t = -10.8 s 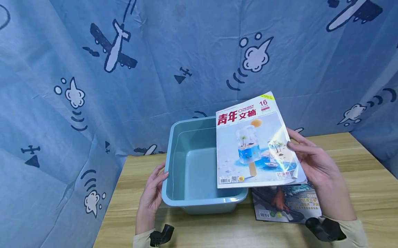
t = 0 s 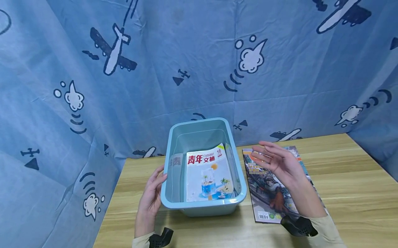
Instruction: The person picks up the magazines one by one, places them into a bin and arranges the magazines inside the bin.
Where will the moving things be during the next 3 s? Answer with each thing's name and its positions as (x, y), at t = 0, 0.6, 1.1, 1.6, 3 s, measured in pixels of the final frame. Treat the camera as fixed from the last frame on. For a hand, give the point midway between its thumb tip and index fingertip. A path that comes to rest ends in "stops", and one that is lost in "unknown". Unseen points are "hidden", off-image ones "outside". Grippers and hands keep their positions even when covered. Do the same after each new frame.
right hand: (270, 145) (277, 146) (284, 146) (293, 144) (310, 144)

